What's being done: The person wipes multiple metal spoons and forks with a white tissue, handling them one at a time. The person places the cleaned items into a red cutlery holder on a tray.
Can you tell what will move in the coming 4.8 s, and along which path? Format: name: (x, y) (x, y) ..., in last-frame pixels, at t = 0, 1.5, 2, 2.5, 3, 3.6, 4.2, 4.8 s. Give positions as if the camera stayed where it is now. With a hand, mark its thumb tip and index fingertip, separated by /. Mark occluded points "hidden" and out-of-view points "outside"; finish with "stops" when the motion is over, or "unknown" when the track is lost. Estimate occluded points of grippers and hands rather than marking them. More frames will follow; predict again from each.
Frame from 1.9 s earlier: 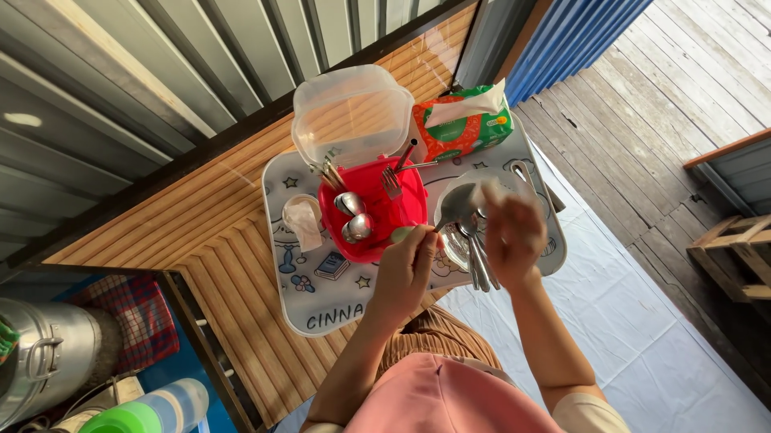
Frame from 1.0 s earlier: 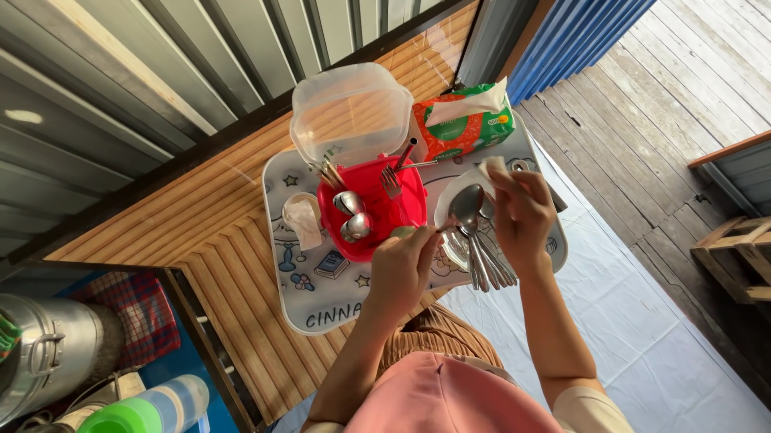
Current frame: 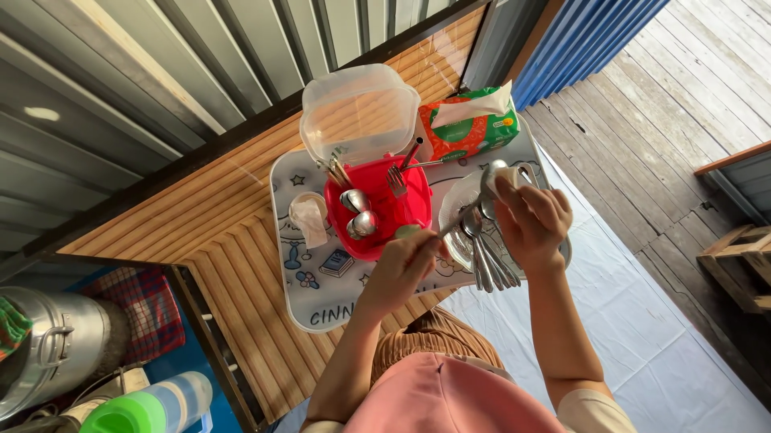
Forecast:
metal spoon: (470, 207) (467, 214) (461, 191) (468, 194) (467, 195) (461, 198) (460, 197) (383, 199)
folded white tissue: (502, 179) (478, 195) (474, 198) (448, 225) (449, 223) (468, 181) (448, 197) (398, 208)
left hand: (438, 244)/(441, 269) (437, 243)/(444, 268) (430, 234)/(440, 251) (435, 237)/(440, 258) (432, 236)/(438, 261) (428, 240)/(429, 262) (424, 224)/(434, 255) (366, 203)/(367, 194)
right hand: (498, 201)/(496, 187) (480, 214)/(478, 197) (480, 222)/(466, 209) (459, 242)/(447, 239) (459, 240)/(445, 236) (477, 205)/(467, 191) (450, 207)/(450, 216) (384, 213)/(384, 213)

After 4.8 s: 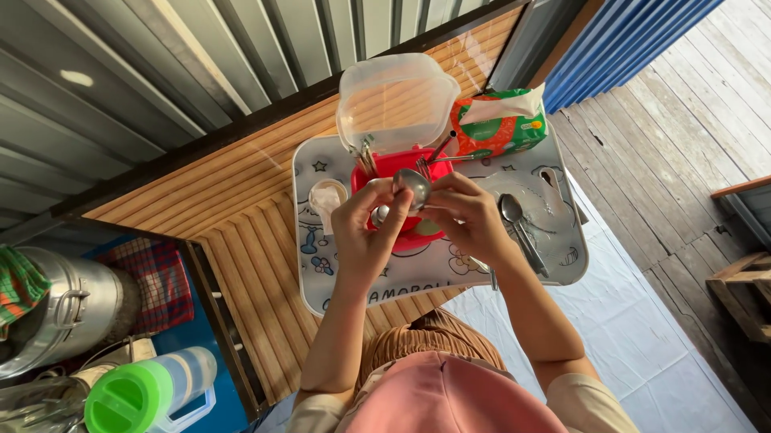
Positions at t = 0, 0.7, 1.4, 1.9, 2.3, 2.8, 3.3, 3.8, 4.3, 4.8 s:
metal spoon: (414, 195) (387, 190) (389, 191) (390, 193) (391, 193) (386, 188) stops
folded white tissue: (436, 204) (458, 176) (452, 172) (451, 172) (453, 175) (550, 191) (552, 211) (561, 216) (568, 221) (529, 207)
left hand: (410, 195)/(411, 187) (385, 185)/(373, 166) (393, 179)/(384, 167) (395, 180)/(386, 170) (396, 183)/(389, 171) (482, 225)/(487, 217) (533, 239)/(535, 234) (526, 224)/(527, 222) (520, 218)/(528, 225) (505, 235)/(526, 228)
right hand: (422, 208)/(421, 208) (458, 185)/(459, 178) (451, 179)/(453, 174) (451, 179)/(451, 172) (453, 183)/(454, 176) (529, 195)/(546, 179) (536, 236)/(552, 209) (533, 222)/(563, 203) (570, 233)/(547, 235) (536, 229)/(532, 226)

